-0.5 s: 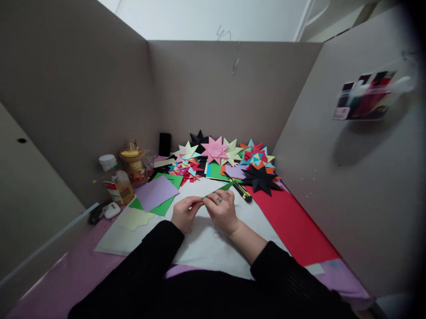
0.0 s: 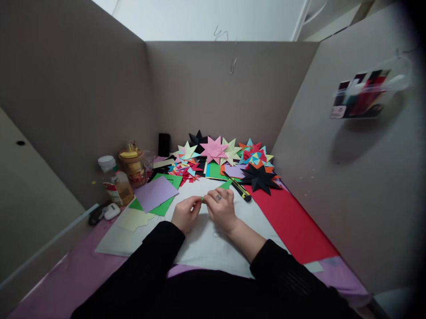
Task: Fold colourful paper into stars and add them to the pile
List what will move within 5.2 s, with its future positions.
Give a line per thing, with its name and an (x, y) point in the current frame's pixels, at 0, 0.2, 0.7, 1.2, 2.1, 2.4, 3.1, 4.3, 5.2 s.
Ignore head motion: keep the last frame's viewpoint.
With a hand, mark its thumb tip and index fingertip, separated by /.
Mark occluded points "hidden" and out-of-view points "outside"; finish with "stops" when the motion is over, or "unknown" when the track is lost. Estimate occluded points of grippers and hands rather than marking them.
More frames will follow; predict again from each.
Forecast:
folded green paper piece: (221, 188) (222, 187) (207, 179) (222, 188) (215, 187) (208, 186) (214, 187) (210, 187) (204, 190)
left hand: (200, 203)/(204, 200) (199, 202)/(202, 200) (188, 193)/(187, 192) (201, 202)/(197, 202) (204, 206)/(202, 207) (203, 203)/(198, 199) (204, 207)/(206, 204) (204, 202)/(204, 201) (198, 193)/(194, 199)
right hand: (206, 200)/(204, 200) (205, 200)/(204, 199) (223, 190)/(221, 193) (208, 196)/(211, 204) (206, 199)/(206, 204) (203, 203)/(203, 207) (203, 204)/(203, 205) (201, 203)/(200, 206) (200, 217)/(202, 218)

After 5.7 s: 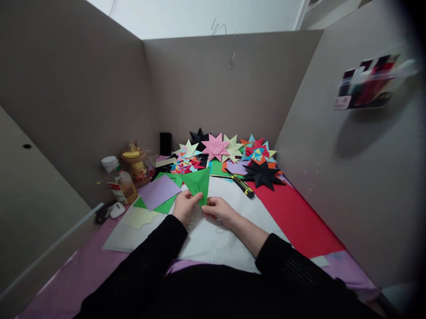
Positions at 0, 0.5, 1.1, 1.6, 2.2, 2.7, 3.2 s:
folded green paper piece: (198, 183) (198, 180) (204, 183) (204, 184) (206, 181) (199, 188) (196, 201)
left hand: (203, 194)/(198, 198) (200, 191)/(196, 197) (205, 195)/(201, 199) (210, 202)/(205, 204) (209, 200)/(203, 202) (191, 184)/(187, 196) (191, 188)/(191, 181)
right hand: (201, 210)/(206, 212) (203, 206)/(208, 210) (206, 199)/(210, 205) (207, 200)/(211, 207) (207, 199)/(211, 205) (205, 209)/(210, 211) (209, 204)/(216, 214)

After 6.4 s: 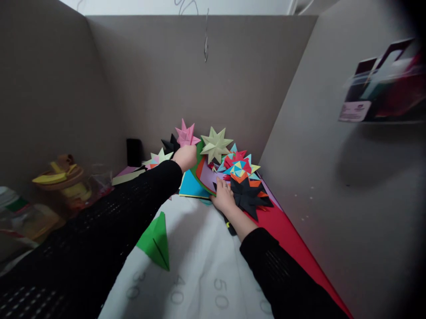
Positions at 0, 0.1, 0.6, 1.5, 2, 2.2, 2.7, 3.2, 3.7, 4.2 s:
folded green paper piece: (156, 241) (156, 241) (156, 241) (156, 241) (156, 241) (156, 241) (156, 241) (156, 241) (160, 242) (170, 220)
flat green paper sheet: (198, 159) (199, 156) (139, 80) outside outside outside outside hidden hidden hidden
pink paper star: (187, 136) (183, 132) (170, 172) (160, 201) stops
pale yellow paper star: (216, 144) (218, 143) (195, 172) stops
left hand: (193, 157)/(194, 155) (190, 151)/(192, 148) (90, 91)/(97, 69) (99, 216)/(105, 206) (117, 225)/(125, 210) (117, 224)/(126, 211) (116, 227)/(126, 213) (116, 216)/(125, 209) (149, 254)/(150, 241) (157, 230)/(155, 227)
right hand: (212, 196)/(218, 178) (210, 196)/(218, 178) (209, 180)/(213, 173) (125, 69)/(122, 56) (53, 34)/(62, 54) (68, 46)/(86, 64) outside (157, 208)/(161, 209) (183, 238)/(179, 239) (171, 241)/(178, 211)

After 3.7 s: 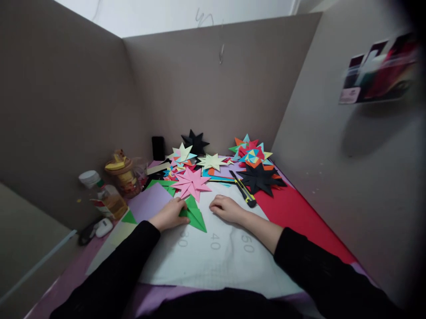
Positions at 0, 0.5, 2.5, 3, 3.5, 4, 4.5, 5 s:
folded green paper piece: (193, 214) (201, 194) (195, 185) (177, 177) (183, 182) (184, 183) (197, 186) (215, 180)
left hand: (188, 220)/(187, 212) (196, 198)/(194, 196) (206, 193)/(206, 198) (188, 181)/(188, 185) (194, 186)/(192, 186) (193, 187)/(191, 187) (205, 194)/(206, 195) (213, 202)/(208, 209)
right hand: (212, 208)/(209, 210) (207, 207)/(206, 188) (206, 205)/(210, 211) (206, 197)/(207, 203) (272, 222)/(266, 206) (270, 210)/(264, 206) unknown

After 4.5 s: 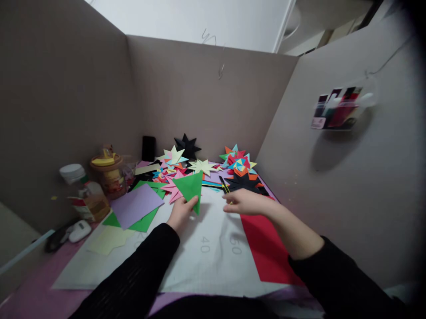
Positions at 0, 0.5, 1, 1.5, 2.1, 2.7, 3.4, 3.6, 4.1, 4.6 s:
folded green paper piece: (190, 189) (208, 184) (202, 188) (195, 185) (193, 189) (196, 185) (194, 186) stops
left hand: (199, 197)/(199, 198) (206, 205)/(200, 212) (205, 201)/(203, 203) (200, 197)/(198, 201) (199, 198)/(196, 199) (199, 196)/(197, 198) (199, 199)/(195, 202) (202, 203)/(200, 202) (200, 200)/(194, 205) (176, 185)/(175, 188)

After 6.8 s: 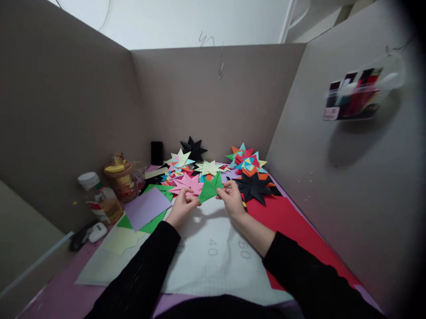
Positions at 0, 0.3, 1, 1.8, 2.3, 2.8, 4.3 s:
folded green paper piece: (211, 188) (205, 207) (205, 211) (195, 206) (185, 198) (183, 194) hidden
left hand: (200, 198)/(194, 193) (205, 203)/(202, 195) (207, 204)/(207, 201) (197, 196)/(195, 195) (188, 191)/(183, 192) (183, 189)/(177, 197) unknown
right hand: (218, 188)/(225, 187) (211, 199)/(216, 196) (209, 199)/(212, 204) (202, 209)/(207, 213) (201, 211)/(204, 214) (206, 204)/(209, 209) (212, 190)/(212, 198)

